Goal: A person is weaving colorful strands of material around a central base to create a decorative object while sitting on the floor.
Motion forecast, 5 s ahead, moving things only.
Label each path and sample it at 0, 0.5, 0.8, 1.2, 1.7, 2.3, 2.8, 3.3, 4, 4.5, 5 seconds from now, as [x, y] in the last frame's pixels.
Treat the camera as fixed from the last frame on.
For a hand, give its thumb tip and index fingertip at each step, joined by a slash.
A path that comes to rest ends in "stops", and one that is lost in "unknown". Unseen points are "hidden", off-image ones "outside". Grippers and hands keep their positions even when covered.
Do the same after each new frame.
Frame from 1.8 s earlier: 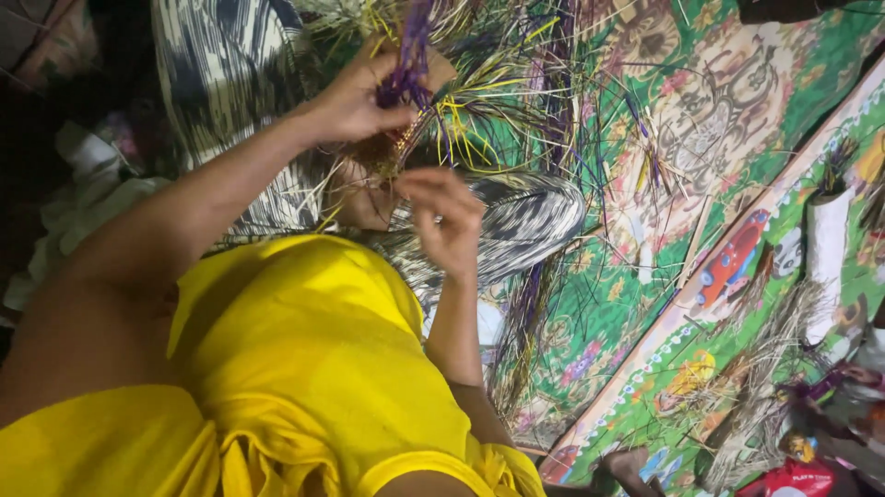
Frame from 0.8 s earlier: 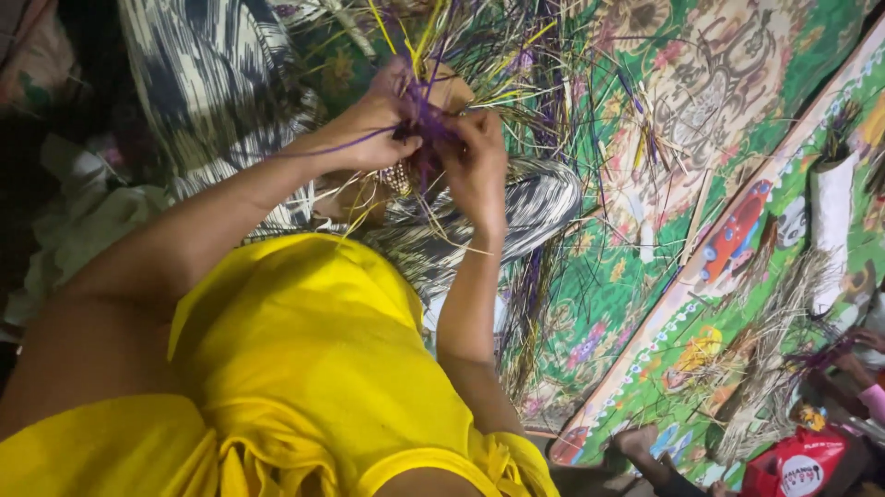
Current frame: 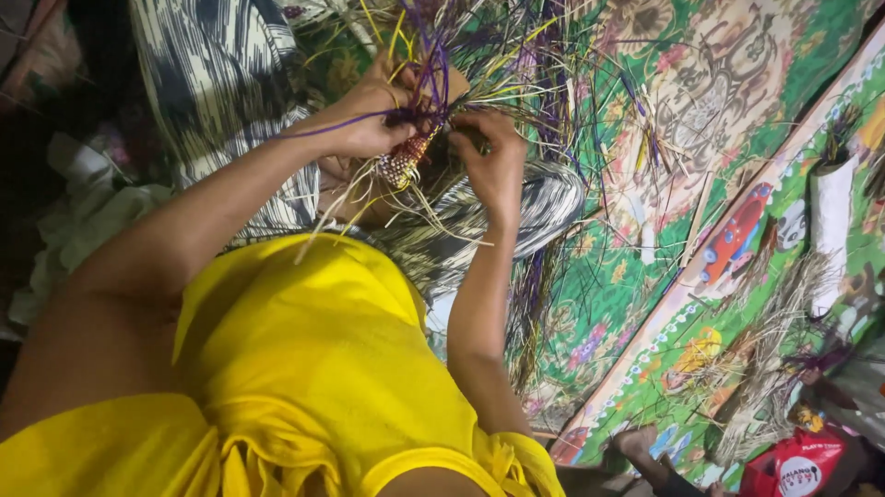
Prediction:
colorful woven straw piece on a cardboard form: [419, 127] [417, 129] [416, 126] [394, 96] [386, 98] [383, 103] [408, 114] [422, 125] [425, 135] [433, 140] [434, 140]
left hand: [414, 135]/[420, 118] [427, 135]/[419, 123] [422, 137]/[410, 131] [376, 87]/[376, 76] [390, 106]/[392, 91] [385, 102]/[388, 87] [420, 112]/[424, 108] [434, 124]/[419, 116] [442, 126]/[443, 129] [410, 134]/[423, 108] [444, 123]/[447, 119]
right hand: [454, 138]/[458, 120] [455, 132]/[452, 124] [473, 90]/[453, 85] [410, 107]/[400, 81] [414, 166]/[395, 155] [393, 134]/[413, 96] [431, 144]/[431, 126] [436, 143]/[443, 138] [434, 158]/[445, 146] [436, 170]/[448, 152] [449, 169]/[454, 137]

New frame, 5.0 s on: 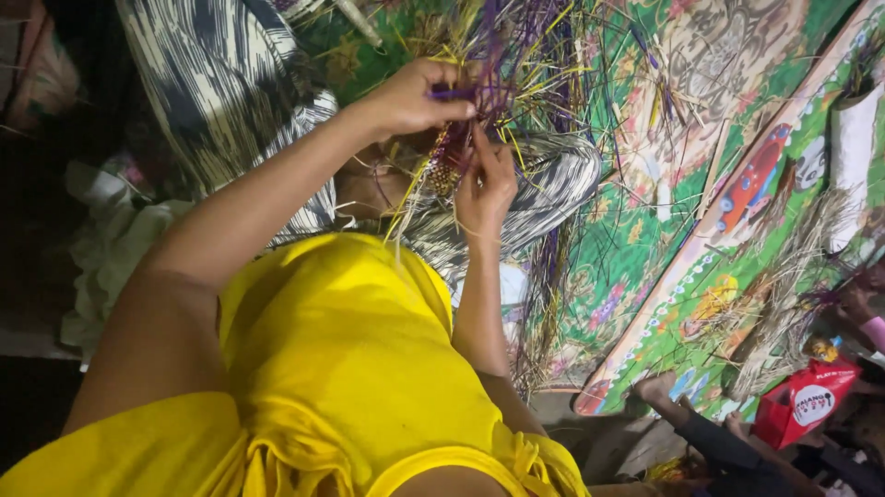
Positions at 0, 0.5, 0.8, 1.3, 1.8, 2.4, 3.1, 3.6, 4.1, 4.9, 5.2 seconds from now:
colorful woven straw piece on a cardboard form: [456, 133] [457, 135] [443, 132] [455, 140] [450, 135] [443, 131] [446, 135] [440, 129] [435, 125] [434, 129] [444, 129]
left hand: [467, 115]/[468, 110] [457, 76]/[461, 74] [389, 90]/[382, 81] [457, 150]/[457, 142] [424, 125]/[417, 113] [392, 110]/[382, 116] [438, 176]/[426, 137] [440, 176]/[427, 138] [440, 177]/[436, 132] [439, 176]/[436, 137] [429, 173]/[438, 142]
right hand: [473, 159]/[477, 128] [474, 142]/[478, 125] [500, 136]/[525, 112] [459, 157]/[478, 143] [476, 152]/[487, 147] [479, 208]/[490, 189] [465, 138]/[461, 116] [444, 136]/[446, 127] [447, 150]/[448, 138] [460, 147]/[458, 146] [422, 206]/[413, 207]

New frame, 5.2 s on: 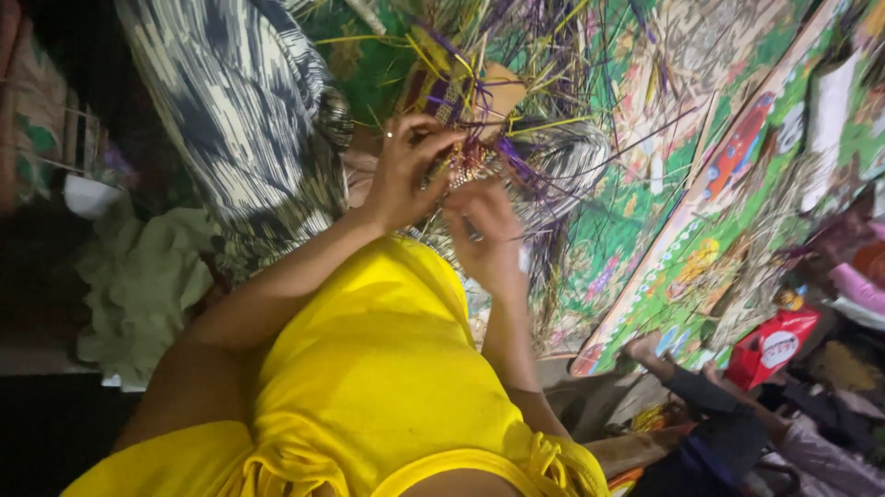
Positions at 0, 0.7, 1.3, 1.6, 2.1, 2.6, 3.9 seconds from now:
colorful woven straw piece on a cardboard form: [467, 124] [497, 136] [502, 141] [495, 138] [462, 114] [447, 114] [424, 103]
left hand: [452, 169]/[462, 138] [468, 142]/[459, 133] [476, 157]/[501, 150] [460, 158]/[489, 160] [456, 163]/[454, 133] [423, 157]/[428, 112] [394, 148]/[388, 116]
right hand: [453, 206]/[445, 208] [533, 185]/[525, 171] [490, 182]/[498, 174] [510, 168]/[512, 152] [476, 141]/[479, 112] [471, 110]/[474, 89] [399, 164]/[421, 137]

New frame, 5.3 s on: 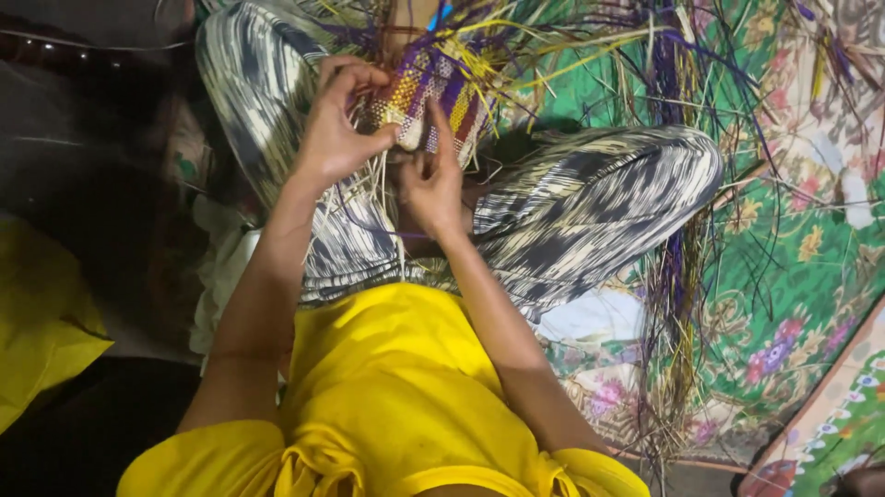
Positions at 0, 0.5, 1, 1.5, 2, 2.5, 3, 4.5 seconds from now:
colorful woven straw piece on a cardboard form: [426, 88] [457, 105] [492, 124] [492, 124] [498, 126] [492, 125] [494, 121] [483, 113]
left hand: [396, 131]/[386, 88] [452, 172]/[439, 122] [469, 157]/[469, 142] [462, 136]/[460, 132] [477, 125]/[481, 114] [472, 157]/[479, 125] [466, 165]/[485, 135] [480, 117]/[485, 123]
right hand: [402, 162]/[435, 101] [442, 178]/[472, 147] [471, 205]/[492, 176] [481, 199]/[493, 179] [483, 190]/[500, 180] [515, 185]/[508, 161] [524, 144]/[531, 120] [491, 155]/[507, 136]

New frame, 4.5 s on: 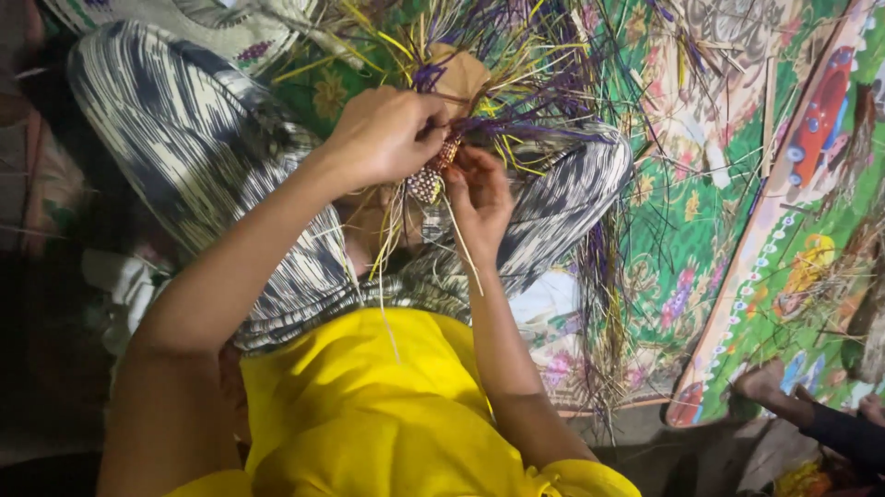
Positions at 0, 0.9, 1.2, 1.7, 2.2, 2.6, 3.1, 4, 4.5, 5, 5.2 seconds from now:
colorful woven straw piece on a cardboard form: [440, 131] [423, 120] [421, 123] [430, 129] [429, 130] [421, 125] [416, 121] [421, 122] stops
left hand: [438, 136]/[442, 141] [418, 135]/[418, 133] [424, 132]/[417, 133] [428, 137]/[436, 129] [430, 151]/[431, 144] [413, 132]/[413, 137] [418, 130]/[410, 132] [437, 99]/[429, 122] [437, 163]/[432, 142] [425, 130]/[420, 145] [427, 130]/[424, 132]
right hand: [452, 172]/[467, 152] [434, 156]/[458, 126] [430, 157]/[444, 128] [455, 129]/[467, 124] [451, 136]/[459, 140] [441, 135]/[447, 116] [445, 105]/[458, 83] [471, 142]/[475, 133] [495, 128]/[504, 113] [447, 148]/[445, 131] [443, 143]/[448, 123]

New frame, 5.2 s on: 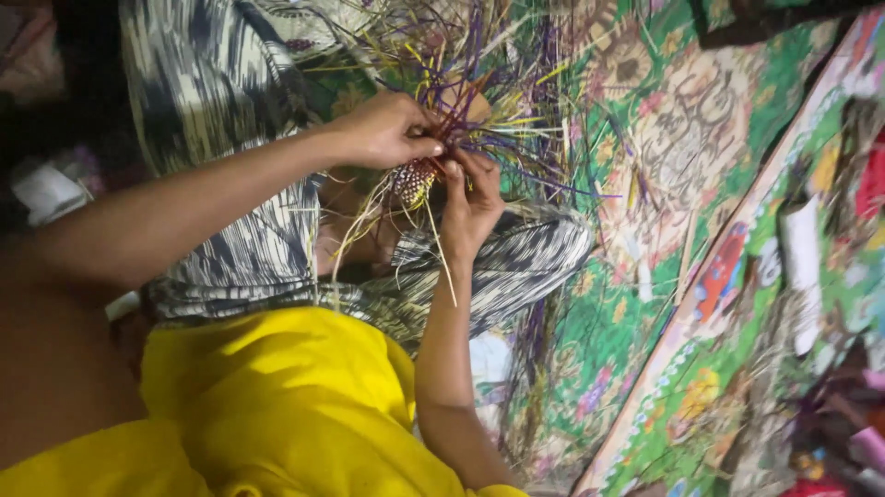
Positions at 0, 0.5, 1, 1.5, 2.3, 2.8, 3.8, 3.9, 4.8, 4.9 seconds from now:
colorful woven straw piece on a cardboard form: [436, 145] [428, 145] [442, 148] [448, 162] [450, 166] [446, 166] [443, 167] [437, 166] [429, 163] [430, 159]
left hand: [437, 151]/[432, 153] [445, 137]/[438, 145] [436, 178]/[423, 157] [435, 194]/[430, 167] [438, 195]/[437, 160] [425, 153]/[430, 140] [422, 200]/[419, 190] [427, 206]/[425, 197] [419, 200]/[425, 155] [407, 192]/[414, 144]
right hand: [450, 164]/[459, 150] [436, 189]/[442, 178] [463, 175]/[465, 162] [522, 133]/[516, 129] [468, 161]/[477, 153] [440, 184]/[464, 142] [458, 197]/[459, 180] [456, 196]/[461, 180] [475, 206]/[476, 208] [476, 206]/[476, 205]

